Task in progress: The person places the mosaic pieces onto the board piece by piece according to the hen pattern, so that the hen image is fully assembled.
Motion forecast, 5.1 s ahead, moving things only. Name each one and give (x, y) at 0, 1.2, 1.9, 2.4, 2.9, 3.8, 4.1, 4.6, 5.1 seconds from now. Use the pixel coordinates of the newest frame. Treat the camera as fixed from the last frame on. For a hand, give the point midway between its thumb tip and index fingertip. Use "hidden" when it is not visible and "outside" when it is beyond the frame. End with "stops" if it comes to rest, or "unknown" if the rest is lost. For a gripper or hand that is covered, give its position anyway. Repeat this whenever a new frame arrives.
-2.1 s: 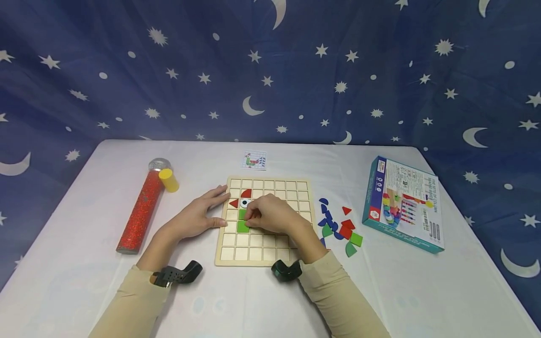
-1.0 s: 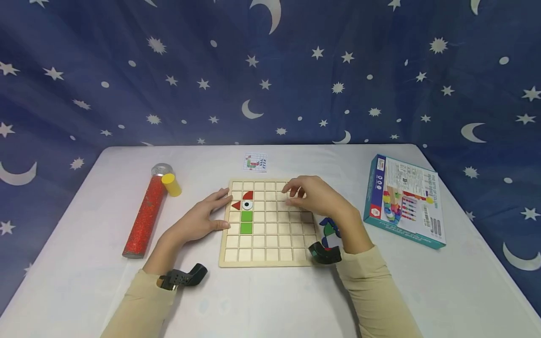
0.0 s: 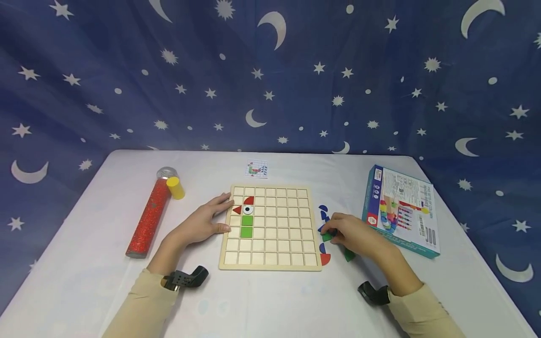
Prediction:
dark green quarter-circle tile: (327, 237) (325, 233) (325, 233) (324, 228) (299, 222) (247, 237) (245, 240) stops
right hand: (324, 239) (321, 235) (322, 238) (319, 233) (295, 223) (246, 238) (244, 238) (246, 241) (247, 241)

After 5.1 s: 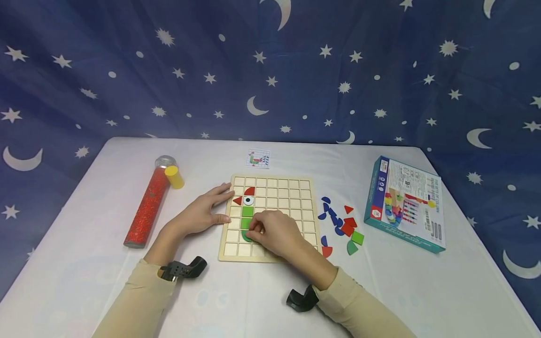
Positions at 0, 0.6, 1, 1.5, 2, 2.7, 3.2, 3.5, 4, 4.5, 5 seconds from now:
light green square tile: (358, 238) (358, 238) (358, 238) (358, 238) (358, 238) (358, 238) (358, 237) (352, 232) (300, 235) (264, 239) (260, 238)
right hand: (247, 234) (248, 236) (249, 236) (309, 219) (354, 237) (358, 241) (359, 241) (353, 236) (302, 238) (265, 238) (262, 238)

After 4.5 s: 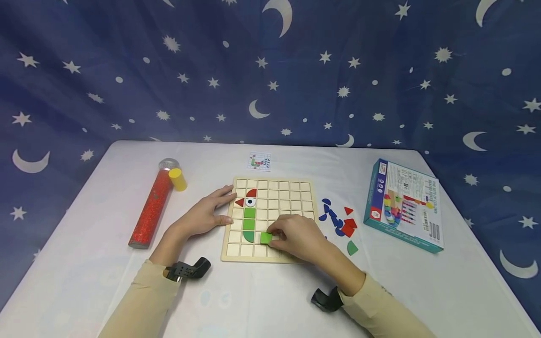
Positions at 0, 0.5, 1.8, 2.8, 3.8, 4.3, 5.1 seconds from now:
dark green quarter-circle tile: (352, 248) (352, 248) (352, 248) (352, 248) (348, 247) (324, 228) (276, 233)
right hand: (267, 238) (264, 238) (262, 237) (336, 238) (346, 249) (320, 231) (272, 234)

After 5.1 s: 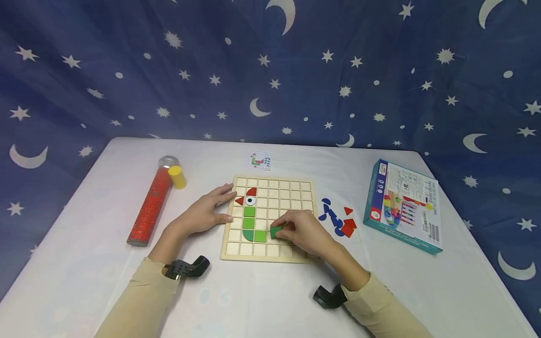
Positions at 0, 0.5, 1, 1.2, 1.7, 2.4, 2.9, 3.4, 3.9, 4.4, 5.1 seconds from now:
red triangle tile: (348, 210) (348, 210) (348, 210) (348, 210) (348, 210) (348, 210) (348, 210) (348, 210) (350, 209) (348, 205) (324, 204)
right hand: (272, 233) (270, 235) (269, 235) (269, 236) (270, 235) (270, 235) (264, 237) (298, 218) (342, 209) (342, 211) (322, 206)

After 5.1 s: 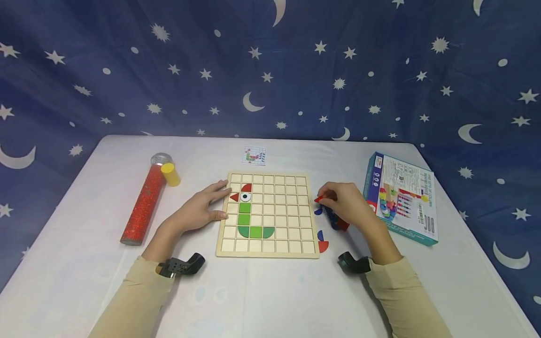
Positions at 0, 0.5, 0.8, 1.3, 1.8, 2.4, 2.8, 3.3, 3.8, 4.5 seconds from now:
red triangle tile: (320, 199) (279, 220) (261, 241) (256, 247) stops
right hand: (317, 201) (279, 221) (261, 239) (254, 246) (254, 246) (254, 246) (254, 246) (293, 211) (330, 207) (343, 218)

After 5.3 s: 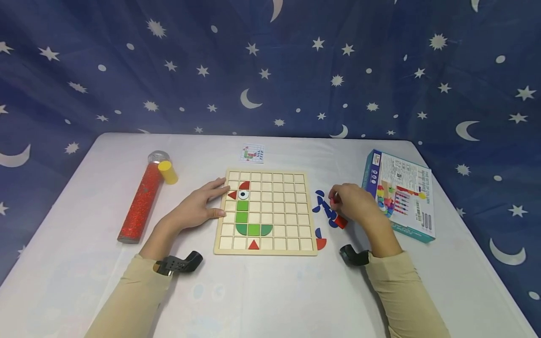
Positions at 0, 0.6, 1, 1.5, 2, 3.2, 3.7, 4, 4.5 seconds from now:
red quarter-circle tile: (336, 200) (328, 196) (311, 194) (274, 207) (258, 212) (255, 217) stops
right hand: (330, 205) (323, 197) (307, 192) (272, 205) (257, 212) (254, 216) (254, 215) (255, 214) (291, 199)

